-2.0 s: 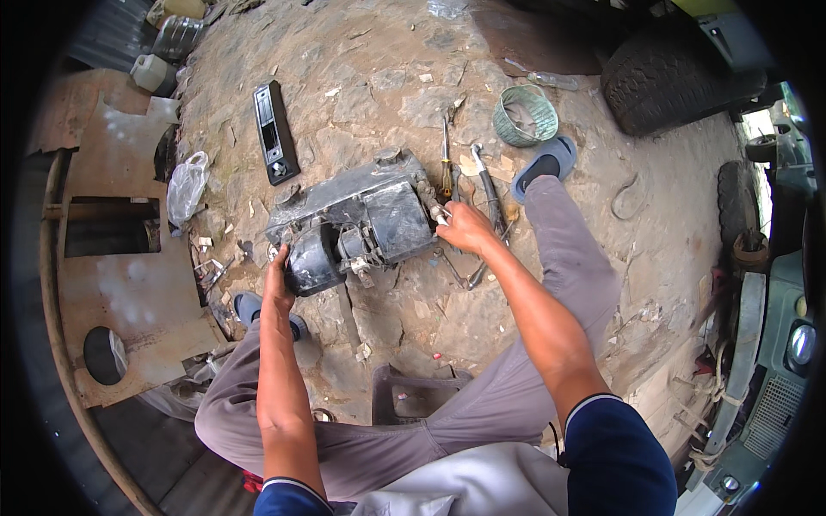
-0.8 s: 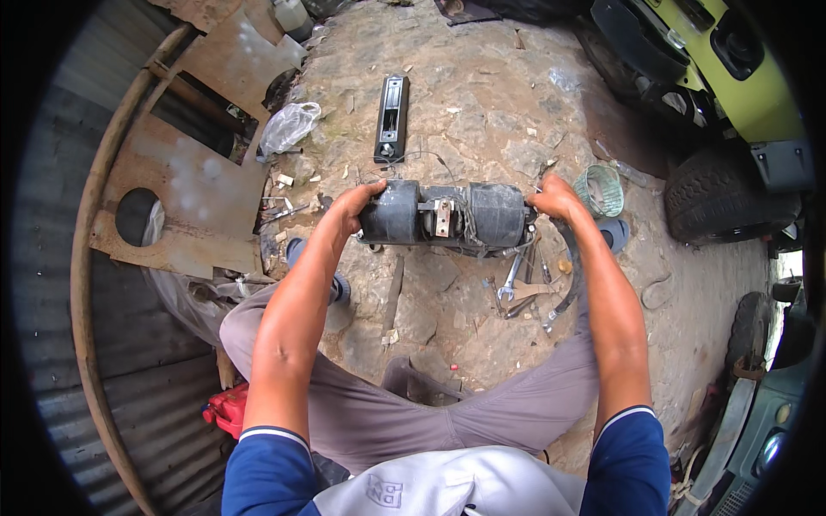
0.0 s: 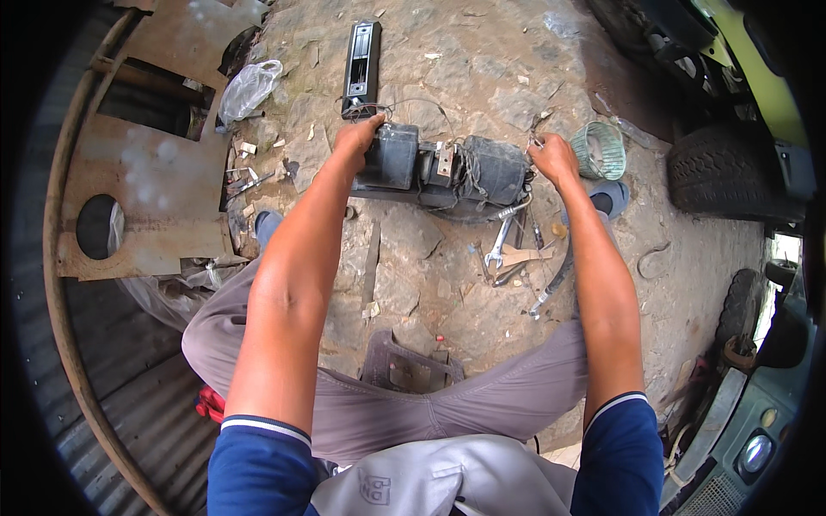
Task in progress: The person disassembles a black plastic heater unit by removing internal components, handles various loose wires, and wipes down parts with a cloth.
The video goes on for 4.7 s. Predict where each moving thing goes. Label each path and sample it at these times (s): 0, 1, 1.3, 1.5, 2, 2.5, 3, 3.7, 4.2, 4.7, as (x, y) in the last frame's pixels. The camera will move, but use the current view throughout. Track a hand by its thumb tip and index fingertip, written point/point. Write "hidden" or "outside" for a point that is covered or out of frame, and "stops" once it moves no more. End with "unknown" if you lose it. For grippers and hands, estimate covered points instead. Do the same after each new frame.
black plastic heater unit: (441, 174) (434, 166) (431, 167) (428, 166) (427, 163) (426, 161) (425, 167) (423, 156) (431, 164) (431, 164)
gray rubber hose with metal fittings: (568, 258) (573, 220) (573, 220) (573, 220) (570, 228) (570, 232) (565, 234) (564, 223) stops
left hand: (384, 115)/(363, 134) (376, 111)/(370, 126) (373, 107)/(371, 123) (372, 110)/(370, 125) (372, 108)/(375, 125) (371, 105)/(375, 121) (370, 110)/(372, 124) (362, 104)/(336, 114) (483, 249)/(473, 259) (500, 270)/(491, 279)
right hand: (530, 147)/(539, 141) (480, 233)/(487, 240) (577, 227)/(576, 229) (572, 261)/(575, 250) (548, 284)/(545, 277) (549, 288)/(551, 286) (525, 298)/(521, 292) (511, 278)/(510, 271) stops

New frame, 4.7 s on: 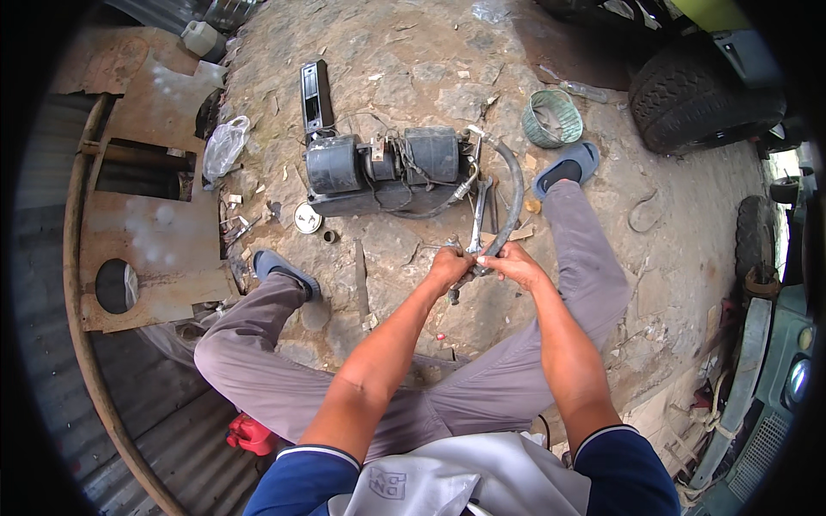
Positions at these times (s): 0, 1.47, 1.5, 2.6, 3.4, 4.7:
black plastic heater unit: (385, 170) (385, 170) (385, 170) (423, 134) (385, 163) (381, 183)
gray rubber hose with metal fittings: (519, 193) (521, 173) (522, 171) (531, 158) (509, 127) (505, 153)
thin black wires: (408, 163) (408, 163) (408, 163) (408, 163) (408, 163) (413, 69)
left hand: (476, 255)/(471, 266) (488, 283)/(486, 293) (486, 286)/(482, 297) (419, 82)/(391, 84) (363, 143)/(333, 146) (358, 169)/(328, 171)
right hand: (480, 261)/(481, 258) (482, 234)/(487, 228) (485, 231)/(489, 226) (524, 238)/(525, 234) (519, 183)/(536, 168) (429, 47)/(433, 33)

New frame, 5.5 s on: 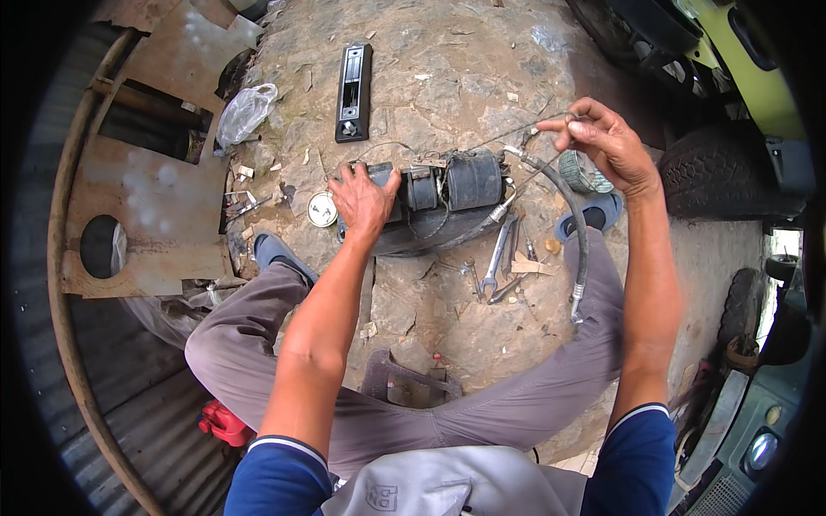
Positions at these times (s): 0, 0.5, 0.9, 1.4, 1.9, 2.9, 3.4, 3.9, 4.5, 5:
thin black wires: (516, 132) (529, 183) (482, 124) (387, 206) (424, 218) (424, 218) (432, 223) (461, 227) (376, 254) (420, 264)
right hand: (572, 123)/(562, 118) (590, 222)/(569, 196) (558, 122)/(523, 111) (388, 247)/(384, 244) (487, 248)/(496, 248) (497, 231)/(493, 238) (466, 213)/(459, 227) (513, 203)/(502, 215) (277, 343)/(305, 341) (460, 245)/(463, 248)

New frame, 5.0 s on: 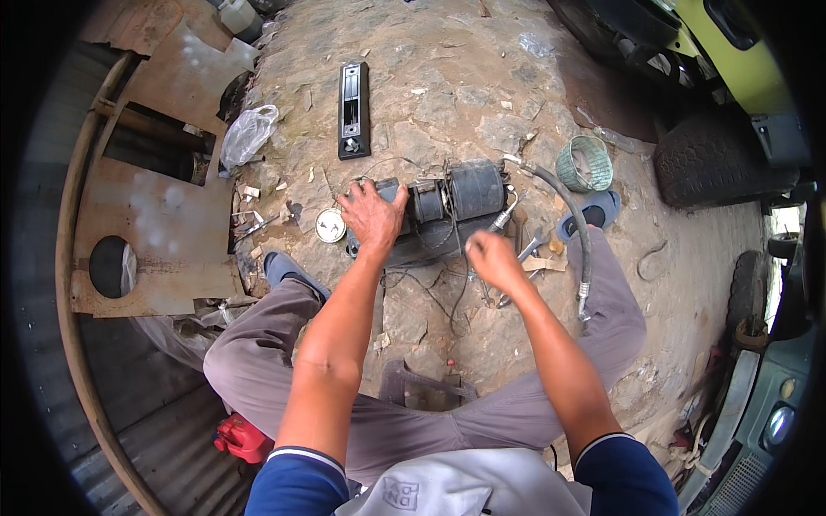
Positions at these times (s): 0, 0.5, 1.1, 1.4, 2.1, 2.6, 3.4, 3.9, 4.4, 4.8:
thin black wires: (454, 277) (454, 277) (454, 277) (427, 208) (510, 147) (429, 164) (414, 110) (437, 255) (437, 253) (443, 211)
right hand: (470, 250)/(472, 253) (465, 153)/(469, 154) (459, 178)/(474, 168) (447, 188)/(464, 178) (554, 149)/(554, 148) (433, 161)/(436, 158) (435, 87)/(445, 96) (469, 286)/(471, 282) (423, 218)/(442, 220) (448, 187)/(452, 184)

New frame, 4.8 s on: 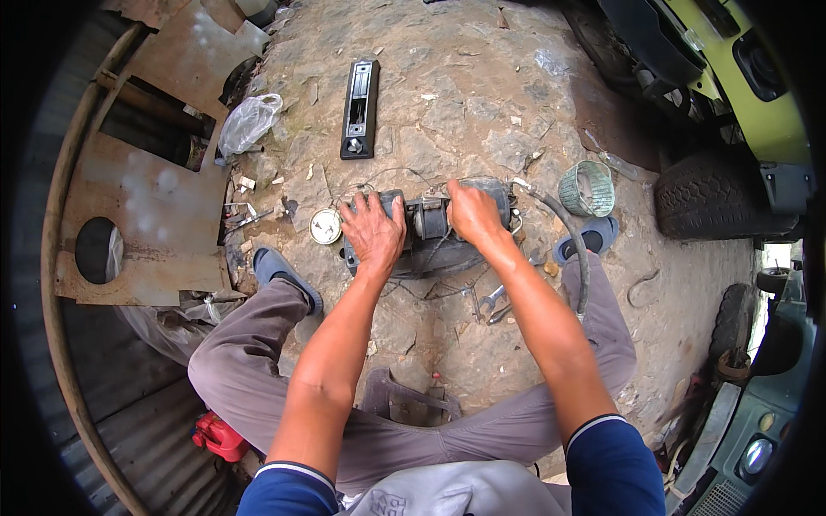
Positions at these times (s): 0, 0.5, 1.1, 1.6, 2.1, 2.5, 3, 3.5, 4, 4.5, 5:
thin black wires: (445, 226) (452, 164) (478, 244) (453, 235) (461, 203) (462, 195) (446, 197) (434, 176) (443, 181) stops
left hand: (397, 203)/(372, 195) (397, 204)/(372, 195) (397, 202)/(372, 192) (397, 203)/(370, 196) (397, 205)/(373, 195) (417, 193)/(402, 180) (439, 205)/(420, 179) (435, 210)/(421, 185) (444, 206)/(428, 180) (445, 199)/(440, 197) (437, 189)/(433, 196)
right hand: (453, 202)/(457, 199) (446, 123)/(442, 130) (532, 253)/(538, 252) (467, 218)/(470, 207) (470, 189)/(470, 192) (471, 193)/(476, 207) (457, 197)/(461, 193) (440, 162)/(446, 161) (458, 163)/(459, 170) (431, 157)/(434, 166) (454, 187)/(455, 189)

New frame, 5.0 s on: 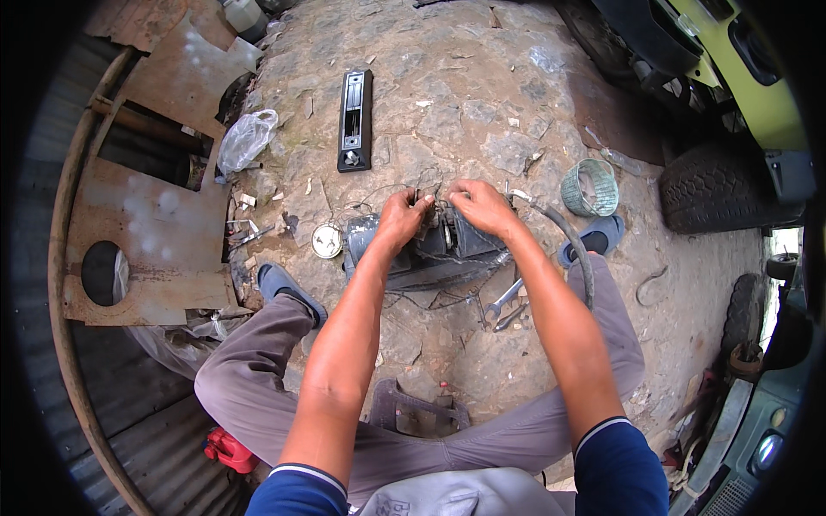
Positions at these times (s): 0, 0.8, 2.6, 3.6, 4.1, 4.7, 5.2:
thin black wires: (432, 193) (436, 188) (417, 187) (414, 193) (431, 179) (420, 183) (405, 181)
left hand: (432, 200)/(429, 208) (406, 188)/(407, 193) (416, 194)/(415, 192) (405, 192)/(407, 188) (416, 189)/(417, 193) (410, 187)/(420, 194) (366, 181)/(383, 182)
right hand: (448, 198)/(451, 199) (470, 180)/(468, 184) (422, 205)/(416, 200) (427, 204)/(437, 200) (457, 173)/(452, 177) (427, 190)/(423, 182) (494, 180)/(501, 173)

